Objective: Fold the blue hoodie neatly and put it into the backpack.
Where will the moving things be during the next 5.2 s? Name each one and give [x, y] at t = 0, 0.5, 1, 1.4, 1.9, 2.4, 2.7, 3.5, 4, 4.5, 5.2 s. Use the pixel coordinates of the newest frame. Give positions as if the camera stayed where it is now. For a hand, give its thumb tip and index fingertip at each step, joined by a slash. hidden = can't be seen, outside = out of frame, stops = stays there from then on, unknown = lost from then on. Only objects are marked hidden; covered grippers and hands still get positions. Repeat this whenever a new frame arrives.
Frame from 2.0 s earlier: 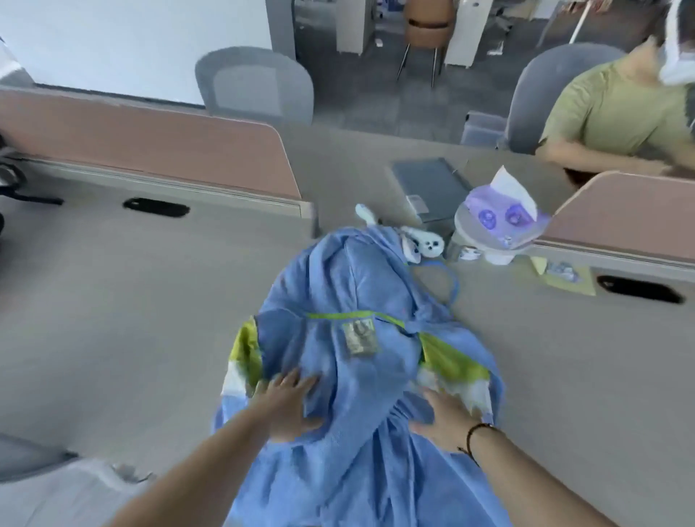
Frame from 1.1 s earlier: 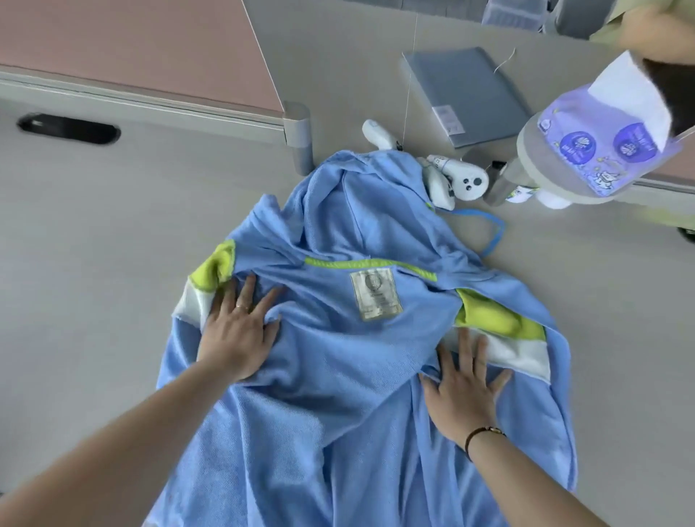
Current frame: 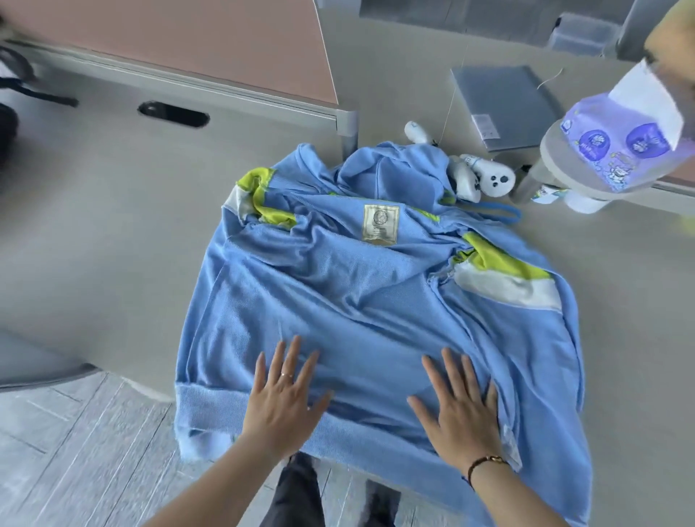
blue zip hoodie with green and white stripes: [375, 315] [390, 333] [378, 334] [335, 326] [325, 314] [329, 310] [309, 312] [251, 332] [350, 331] [361, 344] [348, 341]
left hand: [327, 392]/[309, 356] [331, 439]/[321, 392] [227, 403]/[190, 367] [208, 384]/[201, 391] [169, 348]/[158, 318] [166, 304]/[146, 272] [96, 322]/[106, 316] [159, 340]/[156, 339] [208, 405]/[219, 355] [195, 442]/[198, 389] [152, 366]/[157, 327]
right hand: [415, 397]/[428, 362] [461, 402]/[473, 357] [325, 414]/[341, 356] [237, 384]/[262, 333] [278, 381]/[303, 343] [349, 415]/[374, 380] [263, 376]/[301, 336] [115, 313]/[136, 325] [340, 428]/[361, 400] [335, 479]/[362, 431] [318, 437]/[349, 400]

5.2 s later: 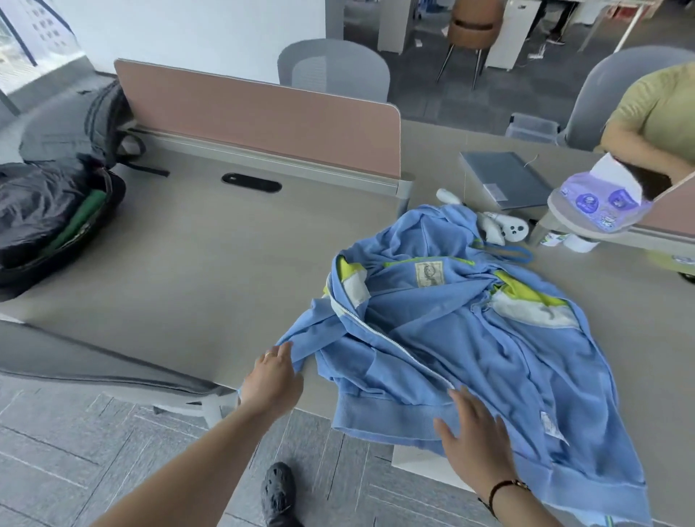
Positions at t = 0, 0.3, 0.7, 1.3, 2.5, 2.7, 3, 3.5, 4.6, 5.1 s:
blue zip hoodie with green and white stripes: [445, 342] [432, 333] [425, 315] [422, 284] [442, 293] [433, 290] [425, 296] [388, 266] [434, 330] [434, 330]
left hand: [293, 369]/[288, 340] [290, 327]/[292, 308] [291, 313]/[289, 323] [245, 195]/[239, 186] [291, 269]/[286, 245] [261, 264]/[257, 235] [230, 258]/[231, 251] [186, 201]/[181, 190] [249, 256]/[240, 241] [336, 367]/[326, 334]
right hand: [438, 417]/[451, 390] [346, 332]/[355, 305] [330, 300]/[326, 286] [416, 245]/[414, 252] [427, 276]/[444, 275] [368, 270]/[381, 254] [304, 263]/[317, 243] [278, 237]/[293, 223] [386, 312]/[413, 297] [430, 399]/[447, 381]

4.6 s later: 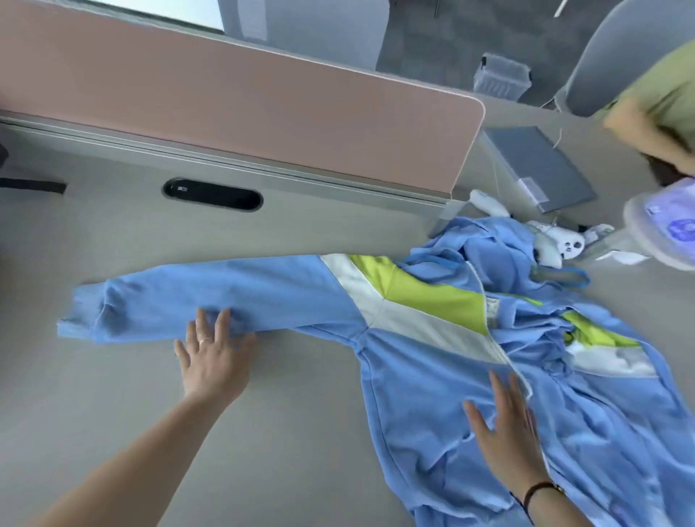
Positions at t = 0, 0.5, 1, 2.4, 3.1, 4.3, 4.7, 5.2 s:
blue zip hoodie with green and white stripes: [494, 386] [494, 386] [514, 401] [574, 469] [574, 469] [685, 505] [609, 469] [690, 512]
left hand: [247, 336]/[225, 310] [426, 520]/[396, 462] outside outside outside/[633, 495] outside outside outside
right hand: [464, 406]/[491, 373] [541, 525]/[547, 485] outside/[548, 526] outside outside outside outside outside

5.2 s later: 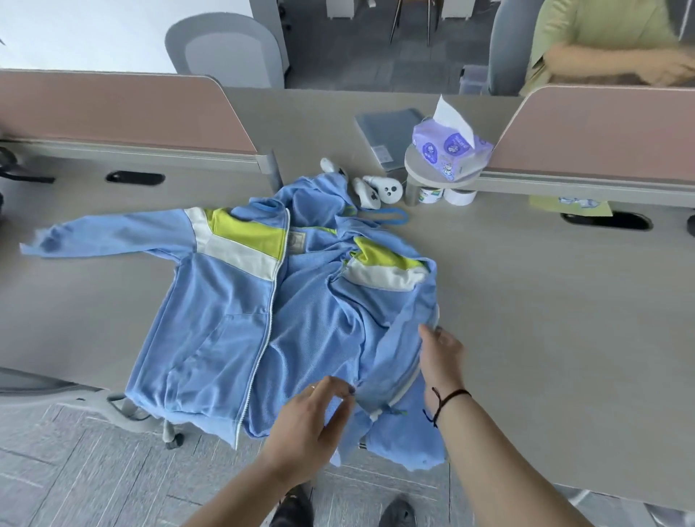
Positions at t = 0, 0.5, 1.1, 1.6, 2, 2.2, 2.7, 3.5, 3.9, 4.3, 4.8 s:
blue zip hoodie with green and white stripes: [282, 315] [269, 309] [271, 315] [274, 317] [274, 319] [269, 318] [282, 300] [337, 294] [314, 304] [317, 304] [290, 311]
left hand: [350, 400]/[350, 394] [272, 384]/[253, 382] [264, 380]/[276, 395] [292, 404]/[283, 364] [356, 402]/[350, 359] [376, 385]/[368, 344] [424, 332]/[408, 305] [463, 339]/[427, 315] [425, 367]/[390, 344] [425, 368]/[390, 347] [318, 400]/[293, 384]
right hand: [422, 327]/[432, 341] [309, 409]/[320, 387] [388, 403]/[406, 373] [437, 413]/[447, 385] [462, 420]/[467, 430] [501, 397]/[510, 405] [537, 316]/[540, 320] [558, 307]/[543, 287] [553, 325]/[561, 296] [575, 325]/[577, 318] [454, 361]/[454, 332]

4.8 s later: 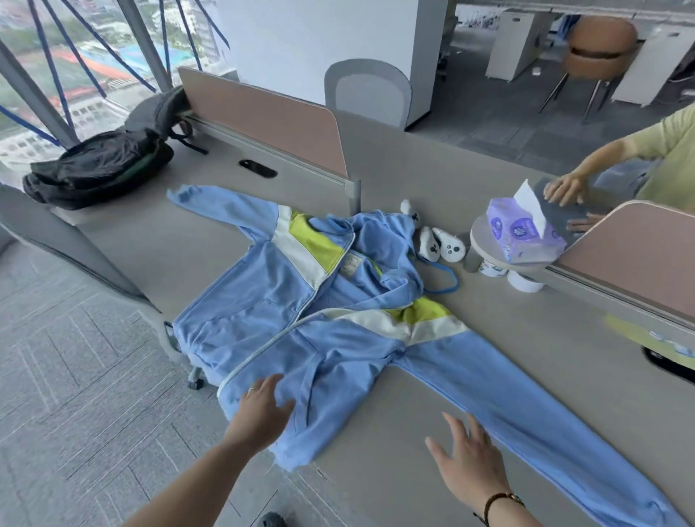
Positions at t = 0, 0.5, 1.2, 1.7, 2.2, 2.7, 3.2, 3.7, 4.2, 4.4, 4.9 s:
blue zip hoodie with green and white stripes: [304, 315] [289, 317] [300, 317] [299, 319] [295, 315] [306, 308] [316, 297] [315, 285] [313, 287] [307, 291] [299, 302]
left hand: [290, 401]/[279, 376] [210, 376]/[210, 368] [229, 383]/[233, 392] [210, 401]/[212, 418] [283, 378]/[274, 352] [329, 333]/[322, 306] [323, 290]/[320, 271] [321, 267]/[331, 255] [324, 271]/[332, 257] [268, 320]/[277, 308] [273, 314]/[270, 308]
right hand: [429, 436]/[445, 410] [319, 378]/[340, 356] [324, 347]/[344, 327] [324, 349]/[345, 326] [350, 338]/[363, 316] [410, 292]/[410, 296] [396, 259]/[398, 272] [338, 275]/[357, 262] [343, 275]/[361, 265] [299, 335]/[323, 336] [278, 368]/[315, 356]

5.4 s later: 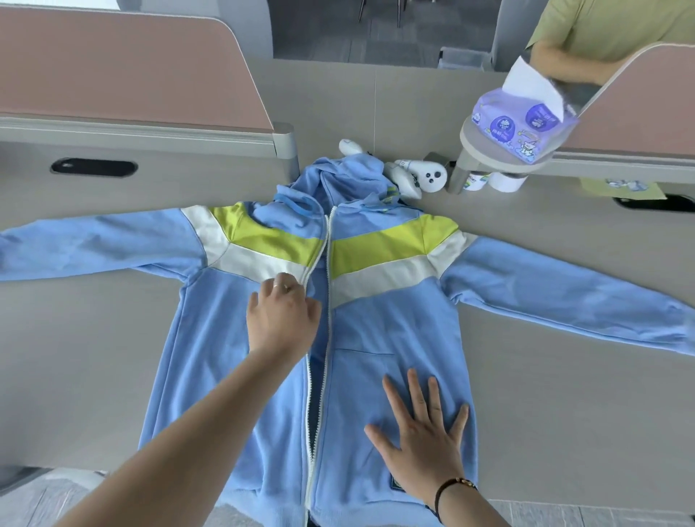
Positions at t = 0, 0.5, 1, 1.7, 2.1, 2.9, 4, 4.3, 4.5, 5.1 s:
blue zip hoodie with green and white stripes: [323, 321] [326, 325] [327, 322] [325, 326] [327, 328] [325, 303] [321, 313] [325, 318] [327, 326] [325, 341]
left hand: [302, 301]/[293, 309] [323, 316]/[303, 329] [325, 292]/[303, 303] [355, 354]/[359, 309] [309, 406]/[301, 369] [323, 308]/[313, 274] [269, 489]/[275, 423] [213, 499]/[241, 431] [242, 517]/[268, 446] outside/[253, 490]
right hand: [372, 430]/[388, 376] [371, 431]/[389, 375] [369, 426]/[388, 391] [368, 427]/[390, 391] [368, 427]/[389, 394] [359, 340]/[376, 300] [368, 495]/[374, 426] [385, 496]/[379, 435] [390, 501]/[374, 447] outside

